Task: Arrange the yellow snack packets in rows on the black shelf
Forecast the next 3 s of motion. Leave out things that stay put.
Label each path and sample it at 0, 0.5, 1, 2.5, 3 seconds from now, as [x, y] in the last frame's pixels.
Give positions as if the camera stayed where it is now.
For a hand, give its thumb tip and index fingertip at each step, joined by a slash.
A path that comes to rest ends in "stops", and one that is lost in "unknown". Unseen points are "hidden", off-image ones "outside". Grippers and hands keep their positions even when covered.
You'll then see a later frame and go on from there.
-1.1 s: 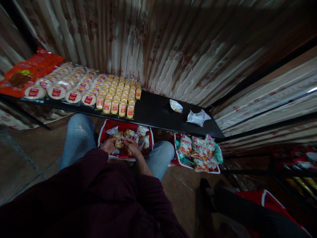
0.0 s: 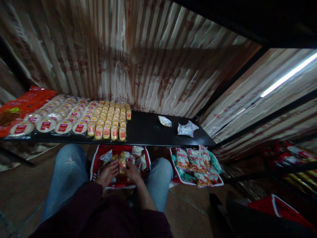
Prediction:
yellow snack packet with red label: [122, 165] [126, 162] [135, 151] [132, 120] [131, 118]
left hand: [117, 166]/[118, 161] [122, 165]/[123, 159] [130, 156]/[132, 150] [136, 126]/[135, 122] [136, 123]/[134, 121]
right hand: [122, 169]/[122, 165] [127, 166]/[126, 162] [134, 154]/[134, 150] [134, 124]/[133, 121] [133, 122]/[131, 119]

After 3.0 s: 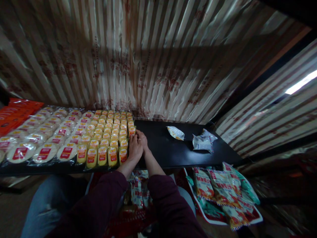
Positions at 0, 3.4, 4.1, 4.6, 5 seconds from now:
left hand: [139, 140]/[137, 135] [125, 220]/[127, 216] [119, 200]/[120, 190] [127, 198]/[125, 190] [121, 196]/[124, 198]
right hand: [136, 137]/[133, 132] [124, 207]/[124, 206] [127, 187]/[126, 186] stops

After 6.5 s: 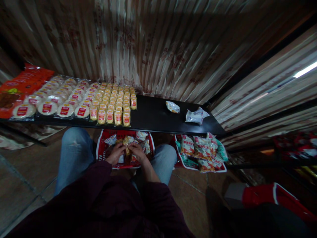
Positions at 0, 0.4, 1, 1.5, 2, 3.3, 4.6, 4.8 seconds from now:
yellow snack packet with red label: [126, 148] [126, 148] [133, 147] [136, 144] [142, 134] [140, 122] [135, 111] [135, 111]
left hand: [128, 146]/[126, 145] [126, 146]/[125, 144] [132, 146]/[131, 145] [133, 145]/[134, 142] [138, 142]/[142, 136] [140, 132]/[142, 125] [141, 121]/[138, 111] [141, 121]/[138, 111]
right hand: [127, 146]/[129, 147] [128, 146]/[129, 147] [134, 149]/[133, 147] [138, 145]/[137, 142] [144, 135]/[143, 132] [142, 122]/[141, 120] [138, 109]/[137, 107] [138, 109]/[137, 108]

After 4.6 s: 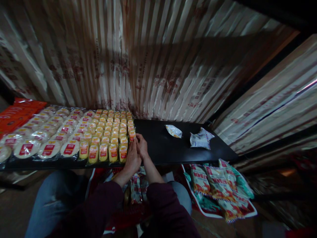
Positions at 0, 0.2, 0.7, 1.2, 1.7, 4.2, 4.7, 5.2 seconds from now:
left hand: [139, 154]/[135, 140] [139, 154]/[135, 140] [138, 155]/[136, 140] [137, 154]/[135, 140] [138, 155]/[136, 139] [111, 187]/[112, 188] [115, 184]/[117, 180] [116, 187]/[119, 183]
right hand: [135, 138]/[134, 135] [135, 138]/[134, 136] [136, 136]/[134, 134] [138, 128]/[132, 127] [138, 124]/[134, 124] [118, 196]/[114, 191] [120, 192]/[117, 188] [116, 194]/[114, 190]

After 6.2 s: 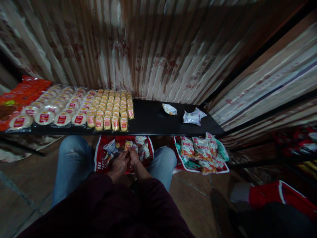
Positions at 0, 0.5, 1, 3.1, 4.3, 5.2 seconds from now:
yellow snack packet with red label: [128, 146] [121, 149] [122, 152] [121, 148] [131, 148] [137, 127]
left hand: [125, 161]/[129, 161] [118, 152]/[118, 144] [116, 153]/[117, 151] [120, 153]/[119, 151] [127, 155]/[128, 151] [132, 141]/[135, 133]

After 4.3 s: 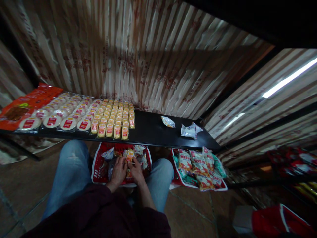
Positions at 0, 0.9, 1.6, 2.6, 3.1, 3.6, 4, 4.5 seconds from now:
yellow snack packet with red label: [130, 157] [137, 136] [135, 128] [133, 127] stops
left hand: [125, 164]/[127, 159] [131, 149]/[135, 142] [133, 143]/[135, 133] [134, 142]/[135, 132] [134, 141]/[135, 131] [134, 142]/[136, 131] [133, 141]/[134, 130] [133, 142]/[133, 131]

